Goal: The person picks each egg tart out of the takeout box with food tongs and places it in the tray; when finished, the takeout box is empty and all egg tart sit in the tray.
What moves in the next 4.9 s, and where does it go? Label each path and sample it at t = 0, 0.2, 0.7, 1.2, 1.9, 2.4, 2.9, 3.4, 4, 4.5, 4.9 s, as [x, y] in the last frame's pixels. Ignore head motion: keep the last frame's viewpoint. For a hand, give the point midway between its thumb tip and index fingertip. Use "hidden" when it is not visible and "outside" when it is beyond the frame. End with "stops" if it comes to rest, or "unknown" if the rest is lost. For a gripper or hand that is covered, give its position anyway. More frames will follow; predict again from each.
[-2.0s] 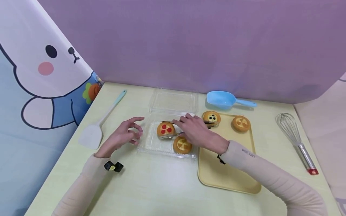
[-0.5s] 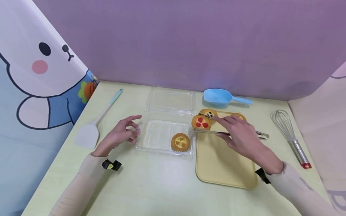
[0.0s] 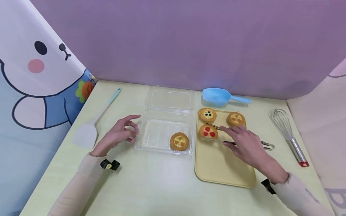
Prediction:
metal food tongs: [238, 139] [237, 142] [236, 142] [237, 142] [238, 142] [234, 137] [212, 133] [202, 132] [201, 127] [200, 125] [200, 125]
egg tart with yellow fruit topping: [180, 142] [180, 142] [180, 142] [180, 142] [180, 142] [180, 142] [180, 142] [180, 142] [177, 133] [176, 131] [175, 129]
right hand: [221, 136] [220, 139] [220, 140] [220, 141] [222, 140] [217, 134] [196, 135] [188, 134] [188, 129] [186, 127] [186, 126]

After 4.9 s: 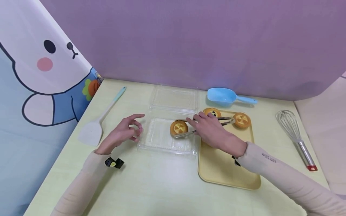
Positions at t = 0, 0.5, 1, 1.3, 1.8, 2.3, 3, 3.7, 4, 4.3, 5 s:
metal food tongs: [204, 125] [204, 126] [214, 128] [227, 129] [262, 135] [279, 145] [279, 152] [279, 152] [280, 153] [280, 153] [283, 154]
egg tart with yellow fruit topping: [179, 129] [179, 128] [184, 126] [193, 124] [225, 126] [240, 134] [241, 142] stops
right hand: [190, 126] [190, 127] [198, 127] [210, 127] [240, 131] [256, 140] [257, 146] [258, 147] [258, 148] [258, 148] [264, 147]

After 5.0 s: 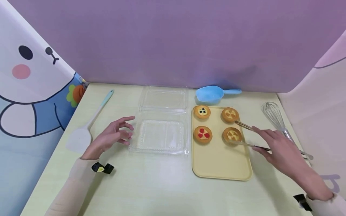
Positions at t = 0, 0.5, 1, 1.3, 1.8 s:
metal food tongs: [270, 144] [271, 138] [265, 137] stops
right hand: [252, 139] [258, 127] stops

